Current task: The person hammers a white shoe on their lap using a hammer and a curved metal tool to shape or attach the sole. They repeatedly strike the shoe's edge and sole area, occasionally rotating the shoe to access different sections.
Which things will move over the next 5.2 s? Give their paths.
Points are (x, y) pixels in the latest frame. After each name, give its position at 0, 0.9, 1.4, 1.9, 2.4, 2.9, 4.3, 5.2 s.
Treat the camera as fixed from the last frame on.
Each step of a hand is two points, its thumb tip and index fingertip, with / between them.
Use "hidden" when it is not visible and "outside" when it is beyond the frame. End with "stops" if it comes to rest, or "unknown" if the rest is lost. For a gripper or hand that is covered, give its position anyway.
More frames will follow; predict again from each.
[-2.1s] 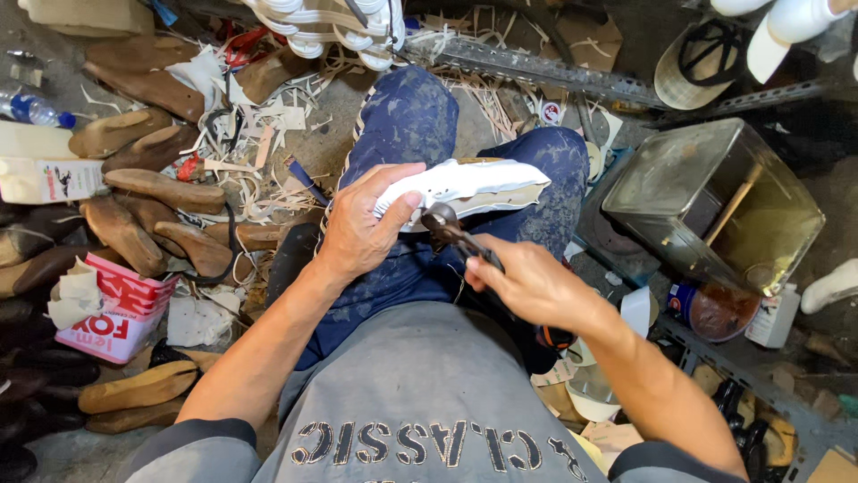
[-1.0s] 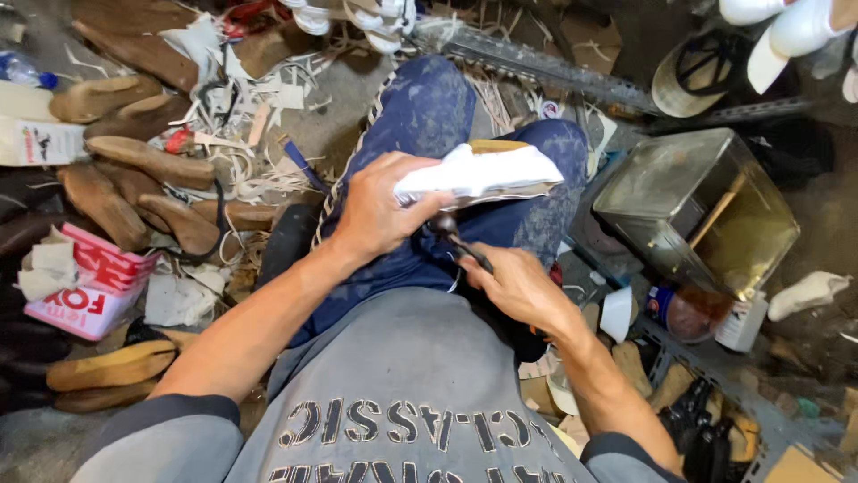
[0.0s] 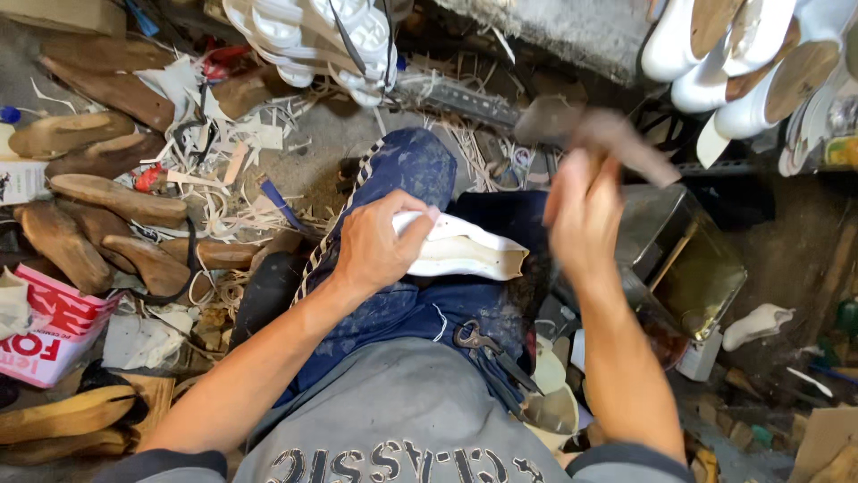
white shoe on a wooden last: (459, 247) (458, 254) (481, 241) (488, 209) (506, 218) (488, 219) (503, 226) (511, 222)
dark metal pincers: (493, 357) (493, 357) (493, 357) (493, 357) (482, 362) (494, 295) (503, 282) (503, 272)
wooden-handled cobbler's hammer: (597, 137) (474, 269) (643, 46) hidden hidden hidden hidden hidden
left hand: (431, 220)/(424, 216) (399, 198)/(423, 217) (392, 216)/(415, 219) (448, 248)/(456, 196) (482, 222)/(485, 206) (453, 246)/(459, 206) (475, 256)/(478, 211) (473, 245)/(483, 209)
right hand: (563, 163)/(561, 175) (455, 275)/(460, 264) (626, 70)/(632, 39) unknown

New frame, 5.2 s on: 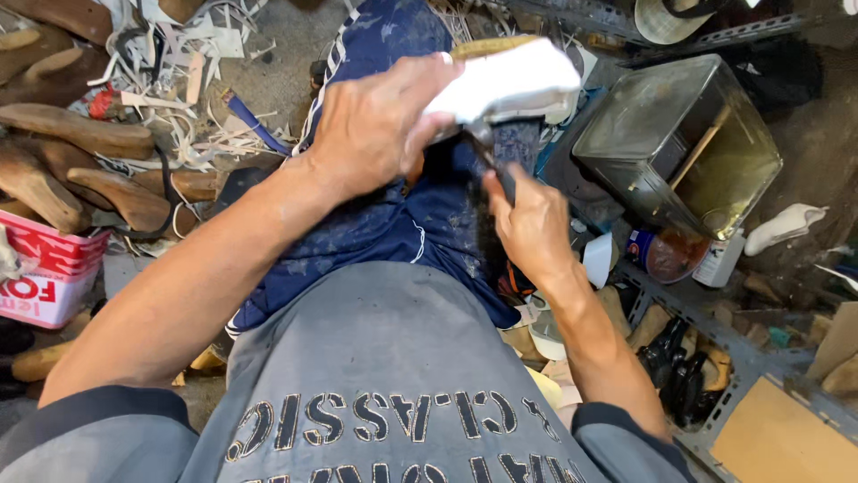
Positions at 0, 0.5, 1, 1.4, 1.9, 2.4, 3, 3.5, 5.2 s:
white shoe on a wooden last: (493, 83) (491, 84) (490, 82) (496, 97) (471, 105) (455, 97) (444, 94) (449, 102) (427, 110)
dark metal pincers: (493, 164) (491, 175) (507, 144) (497, 175) (467, 263) stops
wooden-handled cobbler's hammer: hidden hidden hidden hidden hidden hidden (499, 61) (481, 81) hidden
left hand: (449, 119)/(457, 70) (462, 121)/(465, 67) (450, 118)/(464, 64) (461, 146)/(465, 79) (479, 152)/(449, 61) (435, 86)/(424, 71) (435, 107)/(412, 86) (446, 120)/(419, 89) (400, 176)/(368, 63)
right hand: (492, 175)/(503, 179) (500, 196)/(516, 191) (507, 162)/(523, 169) (494, 188)/(502, 193) (501, 264)/(489, 215) outside (491, 96)/(488, 108) (476, 108)/(479, 120) unknown

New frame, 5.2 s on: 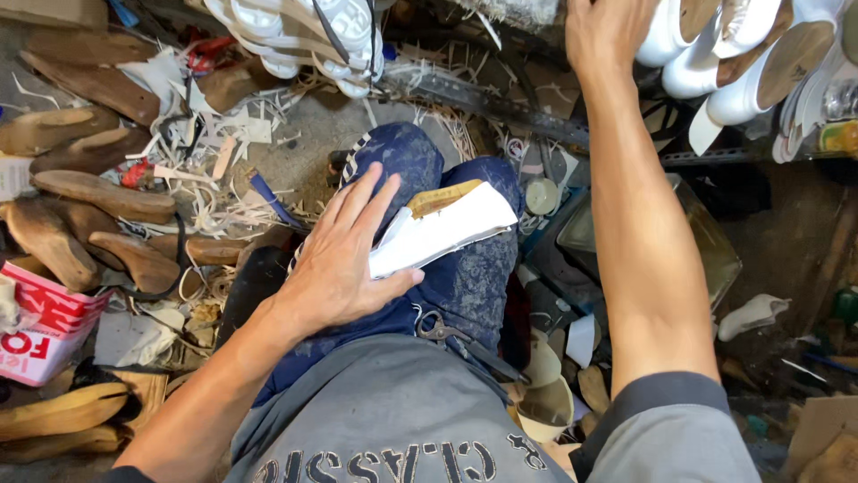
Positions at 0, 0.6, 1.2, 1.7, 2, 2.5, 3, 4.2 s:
white shoe on a wooden last: (440, 228) (453, 262) (433, 258) (472, 312) (450, 316) (456, 317) (452, 264) (483, 287)
dark metal pincers: (466, 346) (466, 346) (526, 371) (490, 339) (496, 326) (496, 336) (531, 308) (546, 323)
left hand: (413, 279)/(395, 189) (390, 293)/(417, 258) (484, 214)/(477, 166) (463, 350)/(493, 300) (447, 354)/(406, 296) (431, 379)/(460, 316) (485, 229)/(483, 192) (516, 226)/(512, 249)

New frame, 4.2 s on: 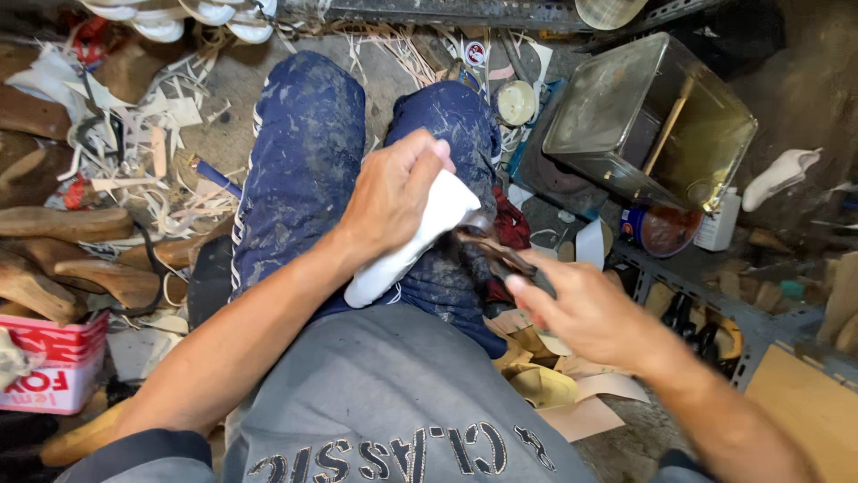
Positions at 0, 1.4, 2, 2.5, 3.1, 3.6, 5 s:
white shoe on a wooden last: (422, 231) (419, 238) (423, 212) (416, 193) (426, 191) (424, 201) (393, 174)
dark metal pincers: (499, 255) (487, 262) (479, 261) (472, 231) (480, 237) (478, 249) (447, 282)
left hand: (442, 149)/(449, 177) (434, 164)/(437, 179) (438, 215)/(438, 172) (413, 208)/(430, 156) (423, 210)/(438, 165) (437, 211)/(439, 177) (413, 182)/(360, 116)
right hand: (513, 282)/(520, 304) (492, 280)/(497, 299) (488, 276)/(492, 293) (485, 247)/(474, 262) (500, 257)/(492, 251) (499, 273)/(493, 264) unknown

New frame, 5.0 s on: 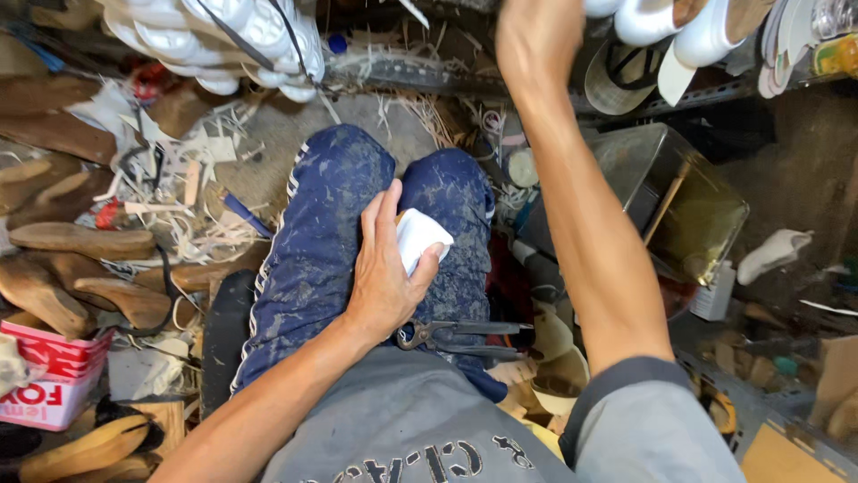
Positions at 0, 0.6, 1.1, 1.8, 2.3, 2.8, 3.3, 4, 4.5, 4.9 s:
white shoe on a wooden last: (420, 239) (417, 240) (397, 272) (389, 284) (415, 257) (394, 305) (418, 252) (436, 251) (454, 253) (455, 255)
dark metal pincers: (459, 337) (459, 337) (459, 337) (459, 337) (459, 337) (459, 337) (445, 343) (478, 355) (508, 282) (513, 281)
wooden-handled cobbler's hammer: hidden (536, 181) (536, 197) (452, 245) (549, 159) (542, 97) (535, 32) (535, 32) hidden hidden
left hand: (437, 247)/(396, 186) (432, 256)/(375, 180) (421, 231)/(392, 172) (419, 240)/(419, 182) (425, 277)/(418, 212) (403, 340)/(366, 267) (442, 262)/(434, 204) (435, 273)/(446, 214) (449, 278)/(464, 221) (453, 281)/(468, 223)

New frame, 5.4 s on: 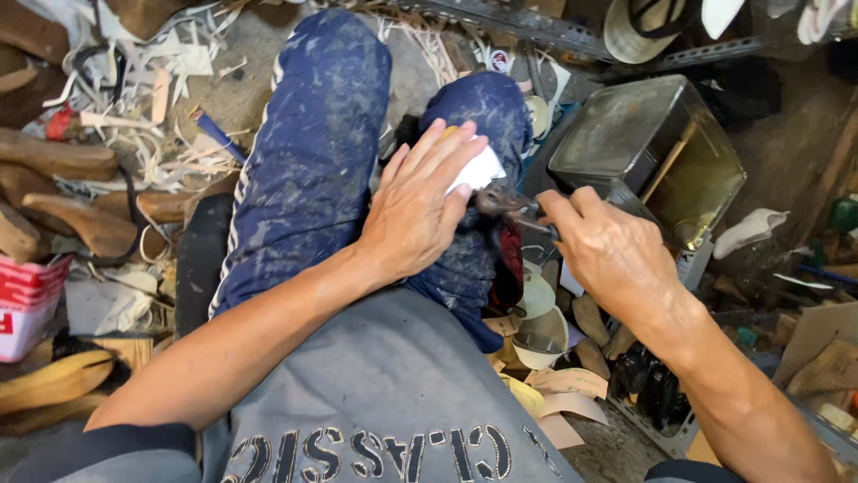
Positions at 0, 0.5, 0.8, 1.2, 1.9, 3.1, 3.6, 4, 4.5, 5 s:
white shoe on a wooden last: (472, 168) (457, 164) (457, 163) (472, 175) (467, 174) (468, 177) (460, 181) (449, 166) (434, 164) (441, 155)
dark metal pincers: (519, 212) (496, 221) (514, 200) (525, 214) (517, 219) (514, 232) (482, 268) stops
left hand: (461, 194)/(482, 146) (459, 178)/(471, 135) (458, 177)/(471, 133) (472, 188)/(489, 146) (471, 193)/(481, 145) (477, 192)/(483, 145) (474, 195)/(471, 144) (467, 185)/(435, 114) (466, 181)/(411, 95) (474, 175)/(407, 91)
right hand: (560, 245)/(548, 201) (518, 253)/(519, 221) (534, 222)/(522, 221) (572, 230)/(553, 205) (546, 244)/(526, 215) (508, 245)/(512, 268) (566, 88)/(558, 90) unknown

